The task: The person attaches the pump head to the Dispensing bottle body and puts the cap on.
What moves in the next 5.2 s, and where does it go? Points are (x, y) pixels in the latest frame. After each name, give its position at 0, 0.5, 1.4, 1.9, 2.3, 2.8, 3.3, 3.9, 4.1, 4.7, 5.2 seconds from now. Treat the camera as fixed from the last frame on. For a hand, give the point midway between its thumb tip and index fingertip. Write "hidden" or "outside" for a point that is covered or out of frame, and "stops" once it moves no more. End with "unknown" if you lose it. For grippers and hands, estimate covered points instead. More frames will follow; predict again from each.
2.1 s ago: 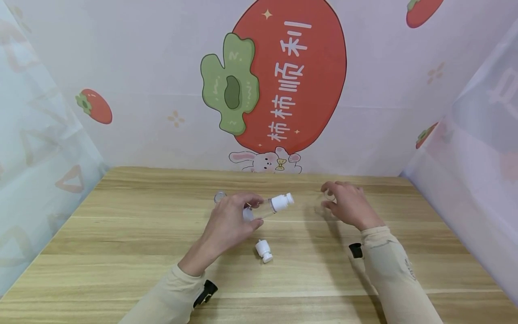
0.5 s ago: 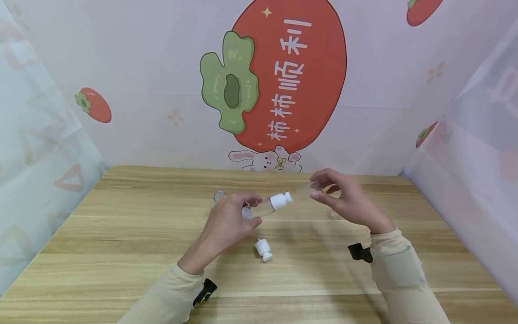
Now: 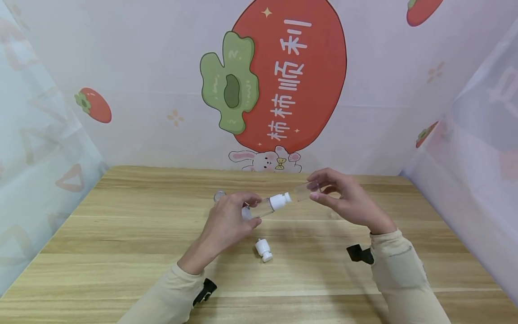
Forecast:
clear plastic cap: (307, 191) (302, 194) (293, 197) (288, 200) (285, 202) (284, 202) stops
right hand: (306, 191) (301, 194) (292, 198) (286, 202) (283, 203) (281, 203) (279, 205) stops

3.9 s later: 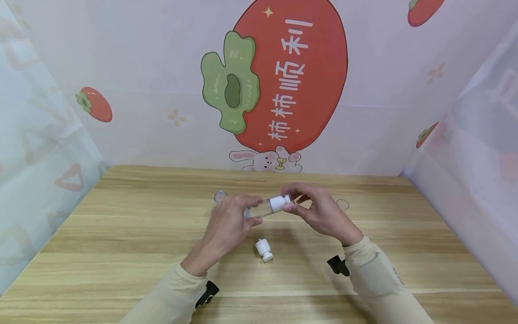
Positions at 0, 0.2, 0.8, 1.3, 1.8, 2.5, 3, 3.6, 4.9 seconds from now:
clear bottle with white pump: (265, 208) (265, 208) (264, 207) (264, 207) (264, 207) (267, 208) (265, 206) (259, 201) (261, 191)
clear plastic cap: (281, 202) (281, 202) (281, 202) (280, 202) (280, 201) (282, 199) (278, 197) (267, 191) (263, 181)
left hand: (259, 213) (260, 213) (259, 213) (259, 213) (260, 213) (264, 215) (262, 213) (257, 207) (258, 195)
right hand: (278, 204) (278, 204) (277, 203) (277, 204) (276, 202) (277, 199) (283, 196) (288, 204) (282, 222)

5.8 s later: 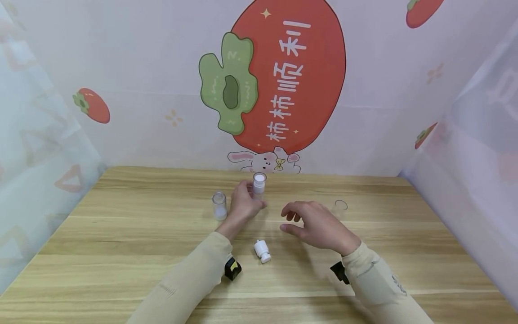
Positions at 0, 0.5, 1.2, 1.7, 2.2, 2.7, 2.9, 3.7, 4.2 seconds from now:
clear bottle body: (220, 206) (220, 206) (220, 206) (220, 206) (221, 207) (221, 206) (222, 204) (235, 204) (244, 209)
white pump head: (262, 251) (262, 251) (262, 251) (262, 251) (262, 251) (262, 249) (262, 246) (273, 222) (282, 209)
left hand: (256, 195) (253, 190) (229, 183) (218, 192) (219, 203) (218, 204) (220, 201) (237, 204) (243, 210)
right hand: (278, 225) (275, 234) (260, 241) (259, 246) (258, 249) (258, 254) (258, 254) (266, 228) (276, 214)

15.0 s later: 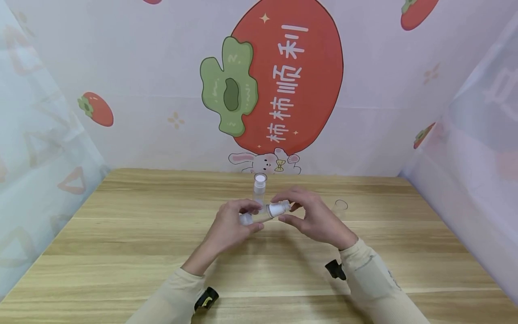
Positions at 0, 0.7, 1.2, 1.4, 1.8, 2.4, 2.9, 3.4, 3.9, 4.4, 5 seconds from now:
right hand: (273, 212) (271, 210) (272, 212) (271, 212) (272, 210) (271, 211) (272, 212) (271, 213) (283, 205) (314, 189) (329, 193)

